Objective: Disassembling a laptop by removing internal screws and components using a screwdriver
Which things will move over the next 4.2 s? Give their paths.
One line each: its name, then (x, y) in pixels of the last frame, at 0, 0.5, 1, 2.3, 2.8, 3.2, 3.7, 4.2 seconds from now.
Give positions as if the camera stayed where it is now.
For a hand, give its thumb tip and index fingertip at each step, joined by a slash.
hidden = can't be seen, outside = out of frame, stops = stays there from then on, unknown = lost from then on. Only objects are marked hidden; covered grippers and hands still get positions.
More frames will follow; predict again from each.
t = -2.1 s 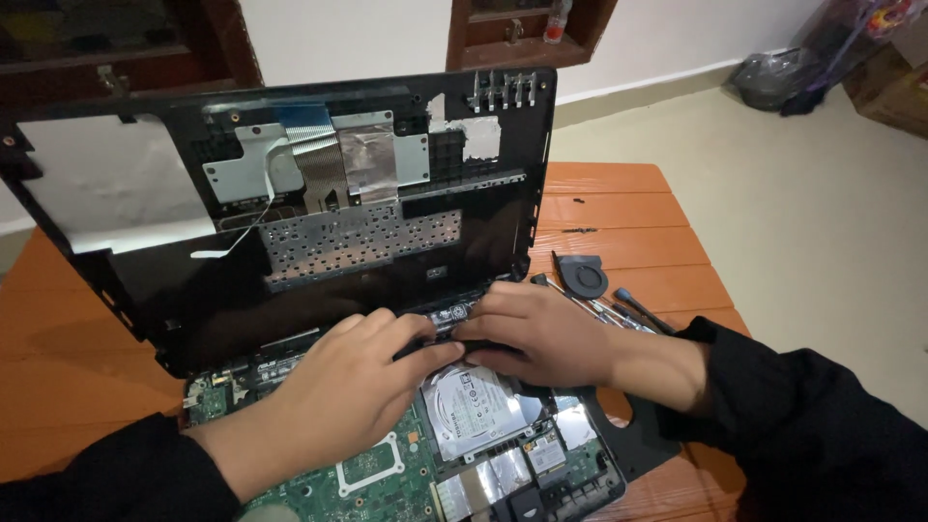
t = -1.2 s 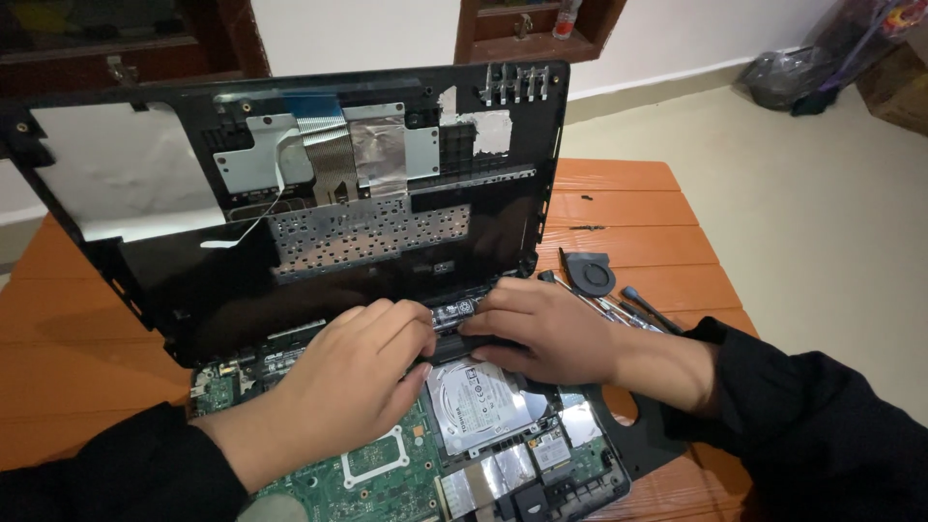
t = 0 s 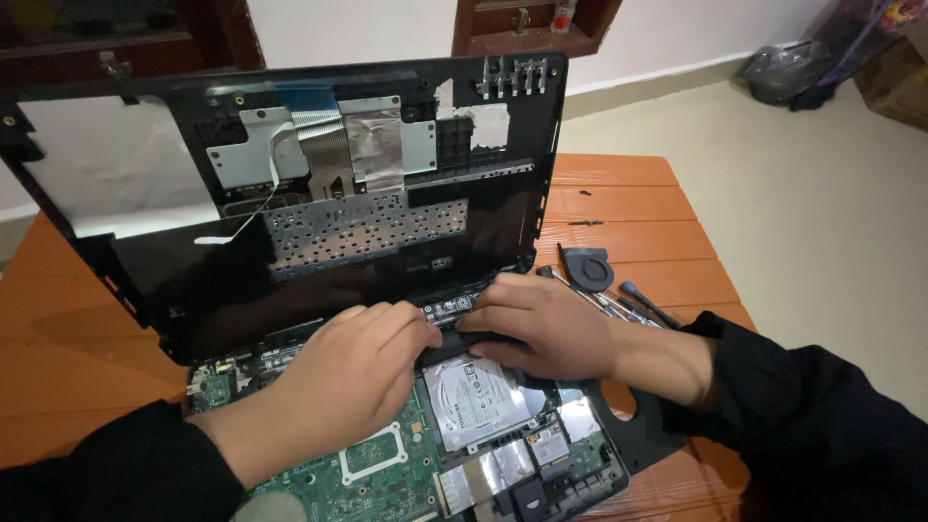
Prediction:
black-handled screwdriver: hidden hidden hidden hidden (533, 276) (522, 304) stops
left hand: (403, 365)/(432, 340) (409, 363)/(434, 344) (412, 363)/(436, 344) (424, 370)/(435, 323) (421, 377)/(434, 342) stops
right hand: (477, 352)/(462, 327) (479, 352)/(465, 329) (478, 352)/(464, 329) (479, 342)/(457, 314) (527, 301)/(516, 252) (517, 326)/(513, 296) stops

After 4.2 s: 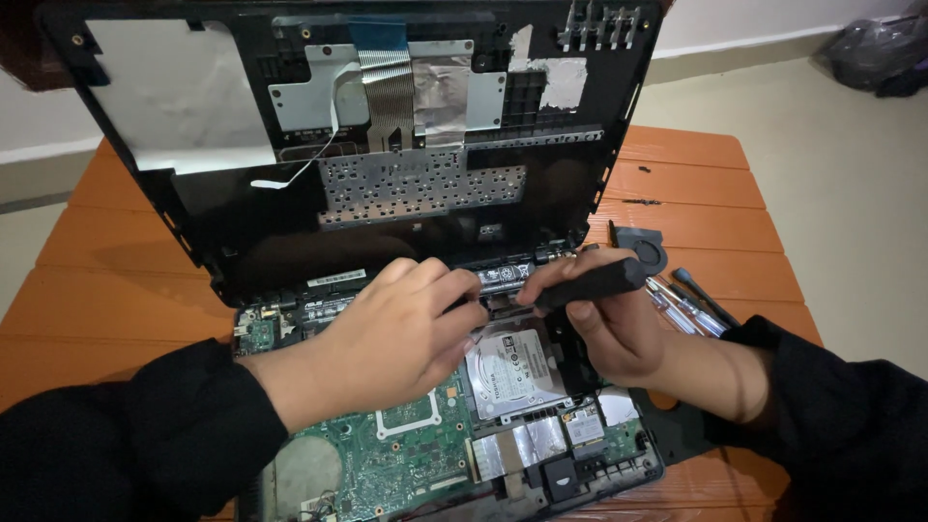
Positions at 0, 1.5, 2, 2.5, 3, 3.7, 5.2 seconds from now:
black-handled screwdriver: (580, 287) (572, 312) (570, 326) (571, 296) (562, 316) (530, 245) (521, 297)
left hand: (461, 345)/(474, 318) (456, 345)/(474, 320) (454, 347)/(474, 318) (458, 344)/(471, 321) (431, 388)/(453, 364) (389, 410)/(392, 376) (377, 397)/(385, 369)
right hand: (573, 306)/(571, 278) (541, 329)/(550, 302) (530, 339)/(522, 317) (535, 317)/(525, 295) (510, 328)/(502, 318) (478, 300)/(484, 224) (509, 312)/(534, 247)

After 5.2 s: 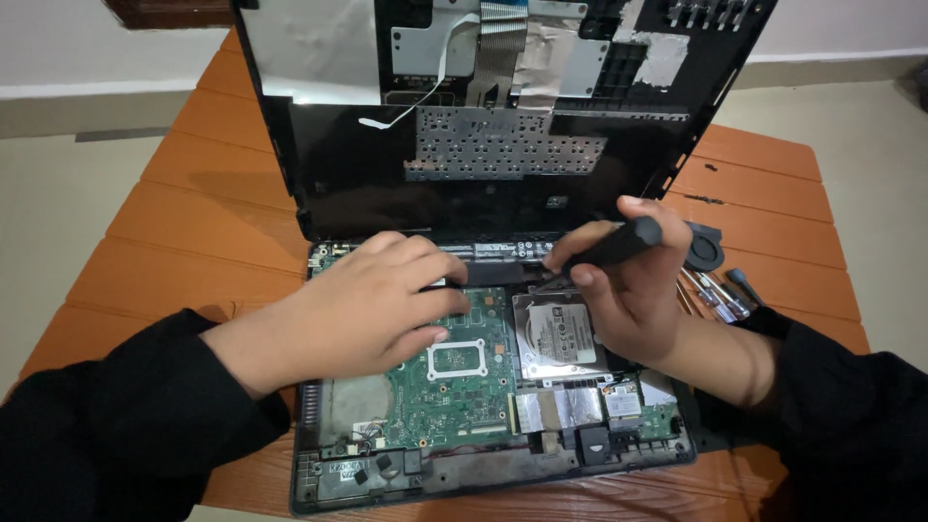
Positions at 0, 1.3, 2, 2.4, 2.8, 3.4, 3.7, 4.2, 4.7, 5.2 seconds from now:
black-handled screwdriver: (600, 254) (588, 254) (577, 266) (573, 251) (574, 259) (578, 258) (572, 254) (573, 268) (580, 263) (567, 277)
left hand: (443, 332)/(452, 309) (437, 335)/(459, 308) (432, 334)/(455, 307) (434, 333)/(454, 307) (435, 333)/(454, 309) (434, 336)/(456, 309) (434, 337)/(458, 308) (440, 380)/(459, 315) stops
right hand: (585, 268)/(623, 206) (597, 269)/(622, 229) (584, 280)/(567, 238) (589, 255)/(568, 192) (578, 274)/(572, 226) (586, 263)/(596, 239) (572, 270)/(577, 214) (545, 295)/(605, 234) (555, 286)/(617, 230) (587, 287)/(593, 242)

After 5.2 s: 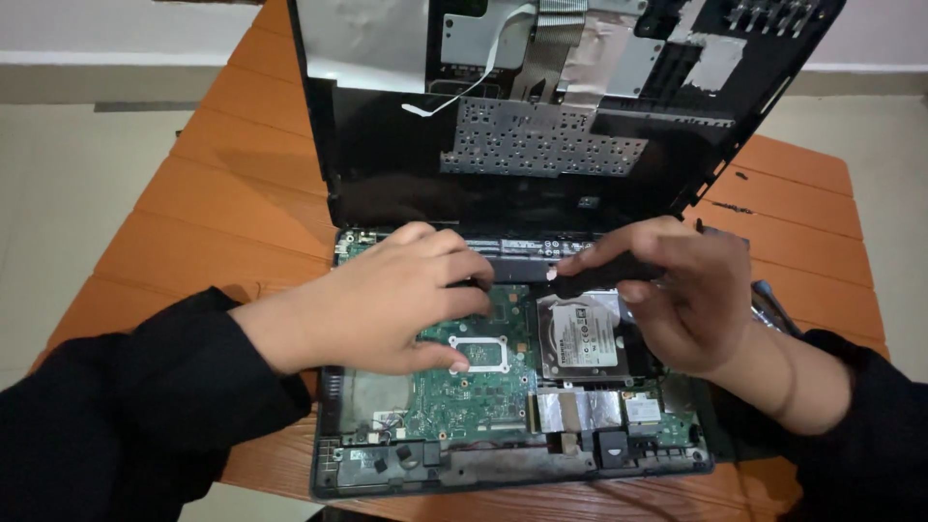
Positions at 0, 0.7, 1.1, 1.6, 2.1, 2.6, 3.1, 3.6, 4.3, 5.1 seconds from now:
black-handled screwdriver: (606, 274) (558, 275) (556, 283) (558, 268) (579, 274) (593, 280) (592, 271) (597, 262) (597, 251) hidden
left hand: (462, 369)/(479, 314) (465, 336)/(477, 314) (457, 319)/(477, 312) (457, 322)/(482, 312) (454, 323)/(484, 306) (479, 319)/(470, 308) (480, 310)/(479, 298) (487, 299)/(488, 287) (606, 260)/(625, 227) (587, 285)/(643, 275)
right hand: (623, 285)/(639, 240) (560, 283)/(570, 248) (587, 277)/(579, 272) (599, 271)/(542, 215) (546, 306)/(543, 259) (511, 299)/(531, 294) (516, 296)/(529, 290) (514, 297)/(524, 288) (547, 315)/(533, 308) (551, 297)/(548, 273)

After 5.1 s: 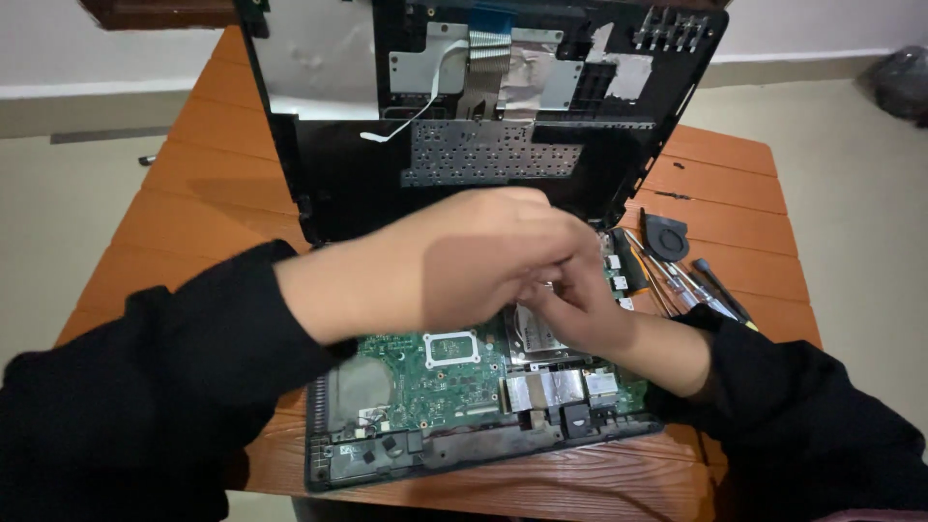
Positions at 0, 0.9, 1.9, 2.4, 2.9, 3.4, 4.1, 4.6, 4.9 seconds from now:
black-handled screwdriver: hidden (532, 245) (544, 239) (553, 236) (605, 208) (729, 279) (722, 301) (727, 284) (729, 281)
left hand: (546, 278)/(591, 265) (547, 263)/(529, 245) (535, 256)/(605, 218) (505, 226)/(573, 209) (490, 392)/(517, 381) (502, 391)/(527, 379) (510, 391)/(527, 379) (505, 390)/(531, 380) (499, 396)/(533, 383)
right hand: (526, 292)/(522, 271) (512, 298)/(515, 284) (517, 296)/(514, 282) (520, 277)/(509, 260) (575, 229)/(573, 199) (703, 286)/(685, 276) (694, 308)/(687, 292) (701, 296)/(689, 283) (699, 292)/(700, 273)

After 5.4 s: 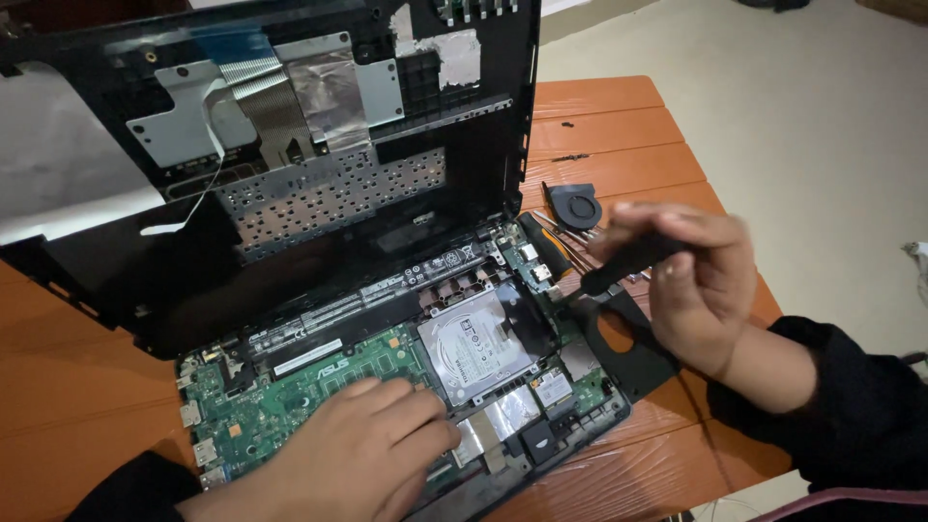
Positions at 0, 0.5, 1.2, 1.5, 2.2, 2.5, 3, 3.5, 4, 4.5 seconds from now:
black-handled screwdriver: (624, 264) (624, 272) (612, 288) (614, 277) (611, 286) (611, 291) (612, 292) (608, 293) (614, 298) (613, 301)
left hand: (425, 464)/(453, 442) (427, 463)/(456, 440) (427, 465)/(452, 442) (430, 478)/(447, 448) (596, 457)/(611, 479) (558, 439)/(606, 462) (572, 447)/(601, 480) (582, 467)/(593, 483) (455, 458)/(478, 424) (458, 454)/(482, 418)
right hand: (670, 266)/(670, 224) (684, 272)/(667, 237) (609, 292)/(642, 259) (611, 287)/(638, 230) (604, 285)/(631, 244) (608, 289)/(635, 253) (610, 289)/(637, 252) (605, 293)/(631, 257) (626, 321)/(632, 271) (601, 335)/(633, 275)

